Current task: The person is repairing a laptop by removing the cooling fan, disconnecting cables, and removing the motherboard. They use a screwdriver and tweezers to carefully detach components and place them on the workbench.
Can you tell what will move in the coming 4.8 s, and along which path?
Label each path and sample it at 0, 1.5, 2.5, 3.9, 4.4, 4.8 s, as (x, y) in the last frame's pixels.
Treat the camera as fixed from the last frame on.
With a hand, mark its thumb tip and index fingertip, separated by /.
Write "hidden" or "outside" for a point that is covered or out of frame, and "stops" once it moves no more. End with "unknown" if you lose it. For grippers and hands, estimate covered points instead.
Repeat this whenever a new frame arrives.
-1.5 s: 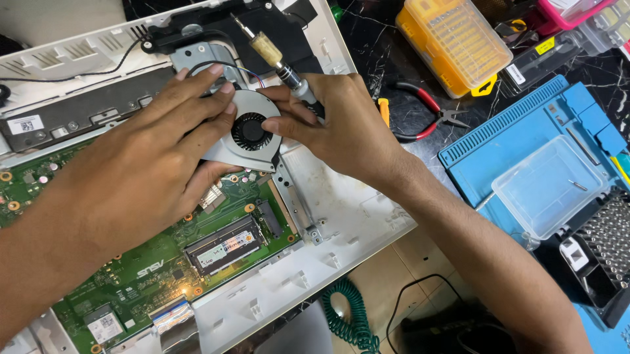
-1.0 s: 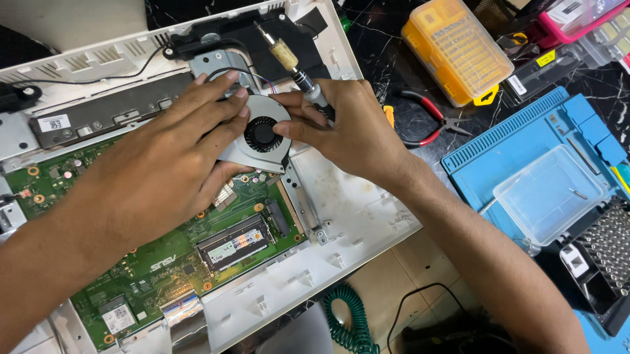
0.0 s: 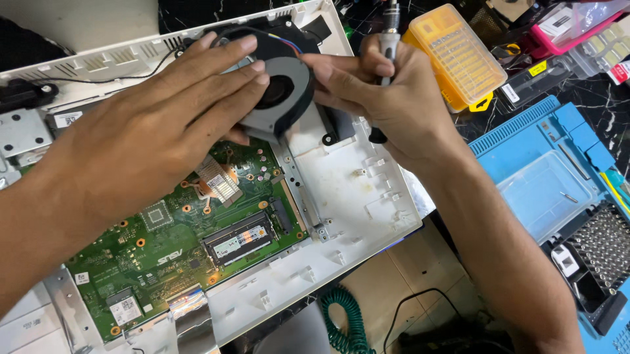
silver and black cooling fan: (275, 91) (284, 121) (288, 123) (286, 130) (289, 135) (291, 143)
grey and black precision screwdriver: (389, 49) (340, 71) (326, 75) (329, 70) (328, 79) (316, 101)
left hand: (205, 113)/(256, 77) (239, 123)/(253, 127) (234, 142)/(267, 129) (230, 155)/(268, 142) (257, 162)/(274, 152) (283, 180)/(270, 153)
right hand: (323, 69)/(379, 79) (308, 120)/(366, 110) (295, 137)/(348, 113) (294, 138)/(352, 108) (295, 146)/(353, 116) (292, 154)/(331, 141)

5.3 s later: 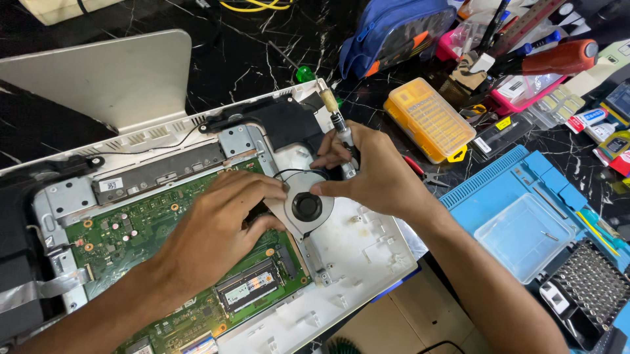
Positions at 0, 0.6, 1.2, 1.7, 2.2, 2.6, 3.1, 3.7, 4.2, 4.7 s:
silver and black cooling fan: (306, 206) (308, 216) (303, 216) (298, 214) (296, 217) (285, 189) (287, 188) (294, 188) (298, 187) (298, 184)
grey and black precision screwdriver: (341, 128) (359, 112) (358, 127) (368, 110) (357, 114) (346, 122) (346, 123) (350, 120) (352, 124) (353, 125)
left hand: (286, 227)/(286, 199) (299, 250)/(291, 154) (294, 252)/(292, 163) (291, 255)/(298, 156) (282, 247)/(295, 173) (271, 207)/(267, 161) (298, 221)/(264, 164) (305, 212)/(276, 158) (308, 208)/(282, 163) (317, 237)/(286, 172)
right hand: (307, 189)/(344, 163) (311, 183)/(362, 151) (303, 161)/(358, 162) (321, 137)/(366, 143) (320, 144)/(361, 148) (313, 162)/(356, 155) (318, 150)/(356, 154) (321, 141)/(362, 153) (325, 135)/(356, 157) (327, 137)/(354, 160)

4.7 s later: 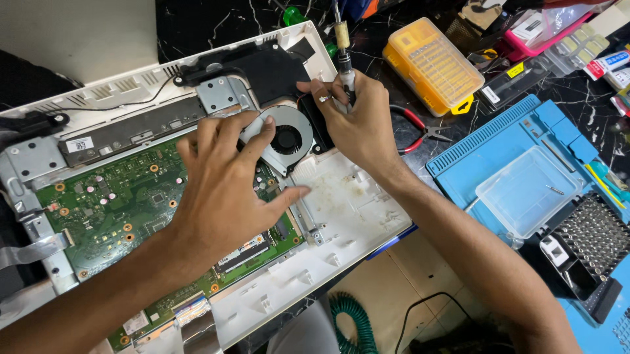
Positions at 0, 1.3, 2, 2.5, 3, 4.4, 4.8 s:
grey and black precision screwdriver: (345, 69) (339, 74) (334, 96) (334, 309) (382, 229) (303, 149) (302, 150)
left hand: (309, 195)/(273, 126) (282, 182)/(258, 101) (235, 228)/(211, 152) outside/(242, 309) (228, 325)/(232, 261) (275, 183)/(278, 167) (274, 187)/(279, 169)
right hand: (316, 85)/(346, 109) (313, 91)/(345, 110) (298, 130)/(295, 140) (324, 326)/(320, 350) (391, 267)/(384, 218) (309, 140)/(332, 120) (302, 153)/(322, 131)

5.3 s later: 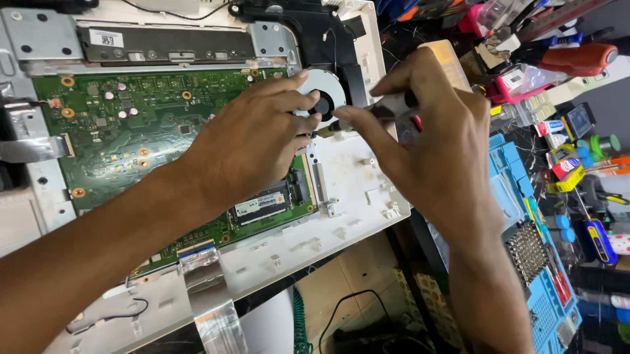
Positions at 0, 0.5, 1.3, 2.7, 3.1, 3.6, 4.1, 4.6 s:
grey and black precision screwdriver: (379, 111) (394, 111) (391, 104) (417, 181) (405, 171) hidden hidden hidden
left hand: (305, 143)/(312, 126) (310, 143)/(317, 122) (307, 138)/(313, 125) (405, 215)/(409, 193) (337, 126)/(340, 105) (238, 80)/(257, 53) (250, 80)/(272, 43) (245, 84)/(274, 47)
right hand: (338, 111)/(388, 97) (359, 86)/(406, 103) (337, 101)/(405, 89) (425, 190)/(425, 171) (408, 189)/(401, 157) (332, 50)/(325, 20) (294, 48)/(295, 43) (285, 63)/(279, 56)

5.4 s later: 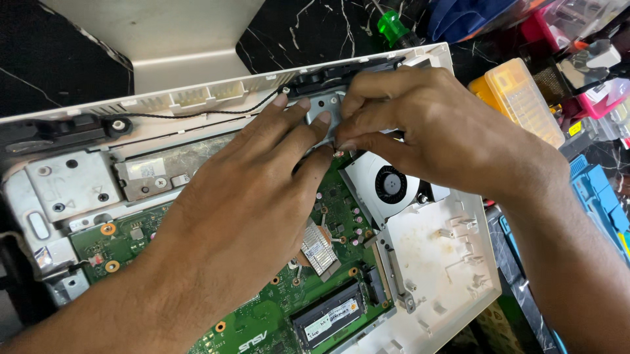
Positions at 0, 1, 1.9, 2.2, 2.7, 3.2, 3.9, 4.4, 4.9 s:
left hand: (308, 193)/(334, 137) (303, 196)/(331, 141) (314, 184)/(329, 135) (309, 178)/(327, 135) (318, 180)/(350, 130) (323, 167)/(349, 137) (321, 165)/(332, 151) (339, 133)/(339, 128) (334, 130)/(331, 128)
right hand: (347, 145)/(336, 140) (356, 126)/(337, 139) (367, 121)/(333, 140) (356, 130)/(336, 149) (436, 125)/(420, 118) (416, 171)/(402, 156) (418, 180)/(399, 146) (407, 180)/(384, 136) (403, 180)/(382, 130)

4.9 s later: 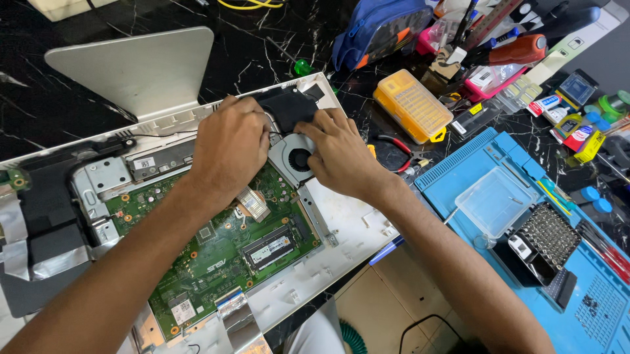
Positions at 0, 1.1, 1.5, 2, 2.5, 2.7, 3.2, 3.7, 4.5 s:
grey and black precision screwdriver: (411, 171) (411, 171) (411, 171) (411, 171) (411, 171) (407, 191) (376, 256) outside outside
left hand: (266, 133)/(264, 133) (270, 148)/(274, 143) (342, 183)/(342, 170) (423, 262)/(418, 235) (429, 325)/(433, 300) (430, 323)/(440, 300) (426, 320)/(432, 291) (313, 342)/(312, 276) outside
right hand: (320, 157)/(300, 129) (343, 149)/(318, 129) (350, 193)/(343, 162) (410, 194)/(400, 174) (392, 166)/(393, 158) (403, 173)/(402, 163) (435, 164)/(435, 155) (318, 337)/(296, 305) outside

